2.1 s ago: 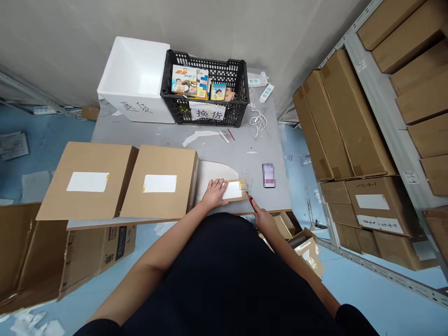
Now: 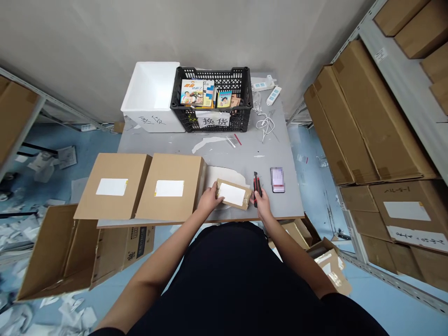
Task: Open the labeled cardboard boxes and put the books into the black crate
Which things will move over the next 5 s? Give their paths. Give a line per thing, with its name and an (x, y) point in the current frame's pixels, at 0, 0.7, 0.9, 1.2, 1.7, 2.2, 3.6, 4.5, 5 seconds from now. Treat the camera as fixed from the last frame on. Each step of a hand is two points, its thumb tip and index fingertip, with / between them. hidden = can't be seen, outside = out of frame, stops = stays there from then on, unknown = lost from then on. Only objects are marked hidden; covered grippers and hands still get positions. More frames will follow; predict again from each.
red and black utility knife: (257, 186) (259, 201) (260, 201) (260, 201) (260, 202) (260, 204) (268, 188) (251, 194) (251, 194)
left hand: (223, 198)/(216, 183) (228, 210)/(229, 189) (228, 210)/(229, 189) (228, 210)/(229, 189) (229, 210)/(229, 189) (228, 210)/(229, 189) (228, 209)/(230, 195) (224, 210)/(230, 203) (224, 209)/(229, 203)
right hand: (255, 191)/(256, 187) (260, 209)/(260, 198) (262, 210)/(261, 199) (262, 210)/(262, 199) (263, 210)/(261, 198) (263, 213)/(262, 201) (266, 194)/(267, 191) (234, 198)/(227, 190) (233, 194)/(225, 188)

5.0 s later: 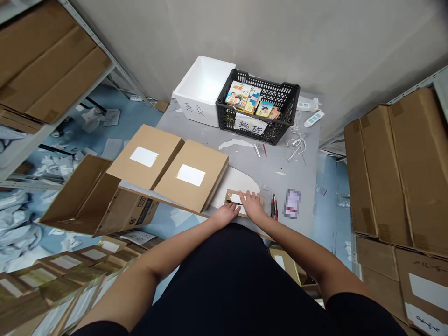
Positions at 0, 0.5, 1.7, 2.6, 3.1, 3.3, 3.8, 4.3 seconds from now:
left hand: (234, 213)/(240, 209) (237, 212)/(240, 207) (233, 223)/(237, 214) (227, 199)/(227, 200) (228, 205)/(227, 207) (238, 209)/(238, 208) (248, 212)/(252, 204) (248, 209)/(251, 206)
right hand: (246, 202)/(240, 193) (249, 195)/(246, 194) (251, 182)/(248, 178) (251, 212)/(251, 213) (251, 210)/(252, 212) (256, 208)/(255, 208) stops

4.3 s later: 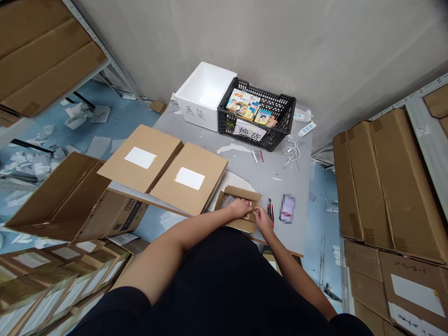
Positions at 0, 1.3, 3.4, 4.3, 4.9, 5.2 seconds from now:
peach book with blue-green cover picture: hidden hidden (237, 207) (257, 201) (248, 200) (251, 198)
left hand: (247, 214)/(249, 210) (250, 208)/(254, 209) (232, 214)/(235, 202) (248, 210)/(251, 200) (243, 192)/(242, 182) (249, 206)/(246, 187)
right hand: (256, 213)/(254, 210) (257, 213)/(255, 208) (238, 202)/(239, 203) (269, 203)/(268, 203) (259, 206)/(255, 198) (263, 205)/(253, 195)

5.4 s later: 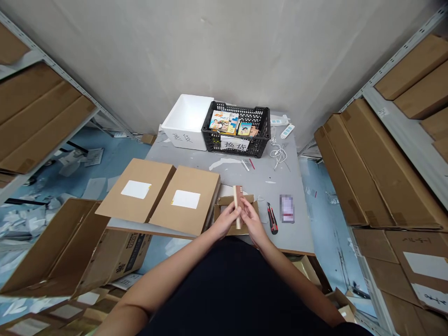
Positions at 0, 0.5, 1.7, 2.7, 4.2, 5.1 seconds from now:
peach book with blue-green cover picture: (237, 206) (240, 204) (238, 191) (245, 129) stops
left hand: (241, 209)/(244, 199) (238, 207)/(230, 191) (231, 183)/(232, 180) (234, 124)/(234, 123) (229, 215)/(232, 218) (226, 215)/(230, 212)
right hand: (242, 211)/(242, 200) (249, 206)/(247, 201) (246, 185)/(245, 182) (256, 123)/(255, 121) (233, 217)/(231, 219) (230, 217)/(229, 218)

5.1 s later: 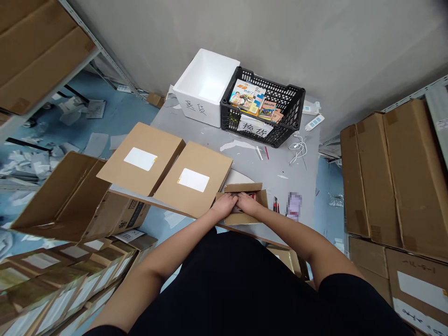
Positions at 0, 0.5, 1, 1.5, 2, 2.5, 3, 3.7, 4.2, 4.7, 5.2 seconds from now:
peach book with red cover picture: (251, 198) (245, 197) (258, 197) (259, 197) (259, 203) (264, 202) (268, 207) (248, 191) (255, 170) (274, 111) (275, 114)
left hand: (233, 204)/(237, 202) (245, 205)/(242, 188) unknown
right hand: (237, 207)/(236, 207) (255, 196)/(254, 199) (269, 190)/(272, 179) (284, 203)/(275, 197) (273, 206)/(269, 197) (286, 210)/(278, 199) (287, 211)/(283, 203) (265, 195)/(260, 190) (272, 165)/(270, 168) (287, 105)/(287, 107) (288, 114)/(288, 111)

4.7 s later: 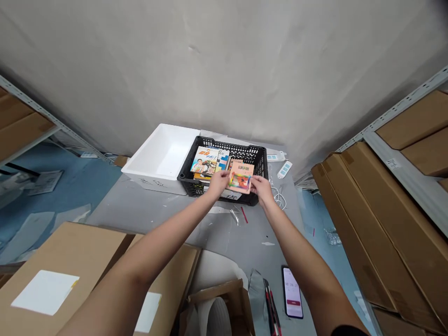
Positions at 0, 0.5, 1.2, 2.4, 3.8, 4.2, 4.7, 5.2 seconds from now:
small labeled cardboard box: (218, 314) (218, 314) (218, 315) outside outside outside hidden hidden
left hand: (232, 178)/(234, 175) (222, 183)/(223, 178) outside/(183, 323) outside unknown
right hand: (249, 177)/(250, 177) (253, 183)/(253, 179) (252, 329)/(256, 300) outside unknown

